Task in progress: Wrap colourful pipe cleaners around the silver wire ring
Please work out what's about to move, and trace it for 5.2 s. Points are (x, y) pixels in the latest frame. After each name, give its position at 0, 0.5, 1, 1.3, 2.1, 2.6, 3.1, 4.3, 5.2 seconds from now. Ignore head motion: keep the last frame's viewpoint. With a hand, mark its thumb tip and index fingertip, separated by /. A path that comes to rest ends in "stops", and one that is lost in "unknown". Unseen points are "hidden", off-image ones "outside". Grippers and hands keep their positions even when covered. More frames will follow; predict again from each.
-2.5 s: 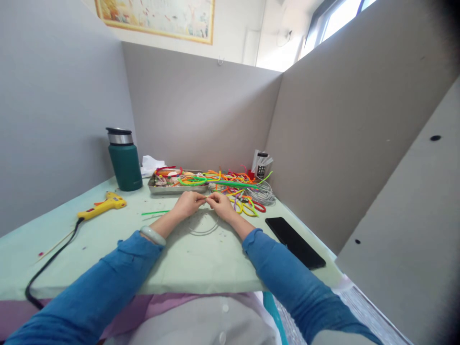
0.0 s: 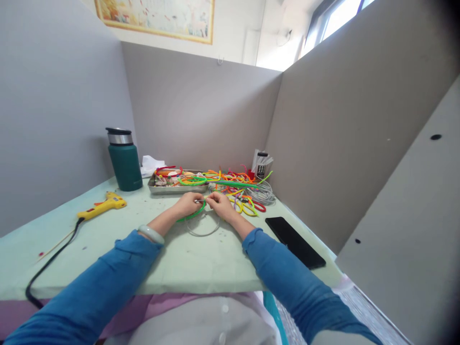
left hand: (202, 204)/(204, 206) (204, 203)/(205, 206) (211, 200)/(203, 212) (210, 197)/(207, 208) (211, 198)/(209, 207) (211, 199)/(208, 208) (211, 199)/(207, 209) (211, 197)/(210, 207) (209, 195)/(208, 206)

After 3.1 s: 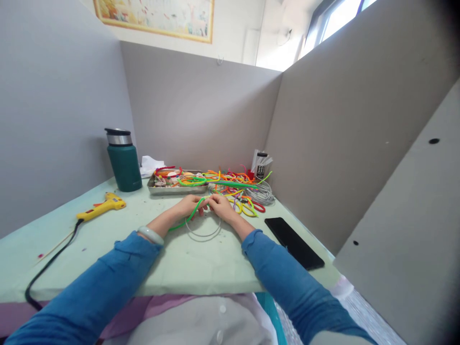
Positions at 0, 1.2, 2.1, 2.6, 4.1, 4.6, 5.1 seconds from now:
green pipe cleaner: (190, 218) (190, 216) (188, 215) (188, 207) (196, 195) stops

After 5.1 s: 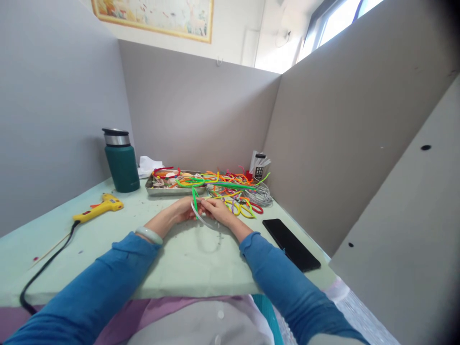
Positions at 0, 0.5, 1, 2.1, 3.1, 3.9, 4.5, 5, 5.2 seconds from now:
silver wire ring: (206, 217) (205, 217) (205, 216) (206, 217) (206, 218) (205, 219) (199, 222) stops
green pipe cleaner: (195, 196) (195, 197) (194, 196) (194, 197) (194, 197) (192, 200) (185, 207) stops

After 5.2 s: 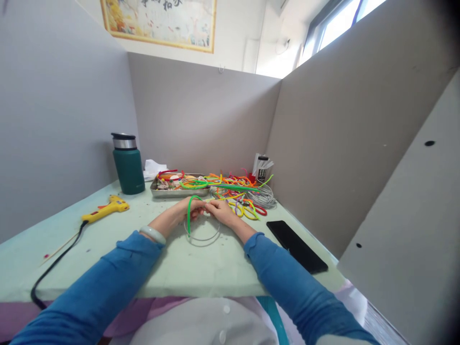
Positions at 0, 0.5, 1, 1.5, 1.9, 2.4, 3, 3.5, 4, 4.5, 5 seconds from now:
green pipe cleaner: (189, 207) (190, 187) (188, 177) (195, 173) (187, 187) (180, 195) (180, 195) (180, 197) (175, 209) (192, 220) (192, 220)
left hand: (210, 202)/(204, 210) (209, 204)/(203, 210) (207, 197)/(206, 198) (207, 200)/(211, 198) (207, 201)/(209, 202) (207, 204)/(207, 206) stops
right hand: (206, 205)/(209, 214) (205, 206)/(209, 214) (209, 200)/(210, 207) (211, 199)/(212, 205) (209, 201)/(210, 208) stops

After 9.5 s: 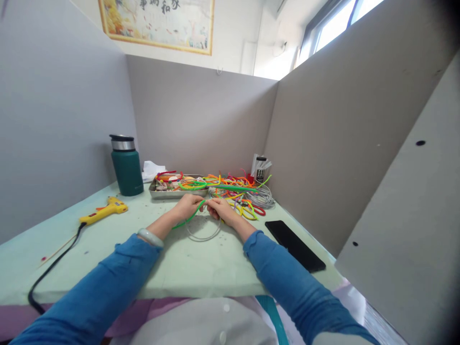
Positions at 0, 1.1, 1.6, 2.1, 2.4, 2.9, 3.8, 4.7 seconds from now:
green pipe cleaner: (191, 217) (191, 211) (192, 197) (182, 186) stops

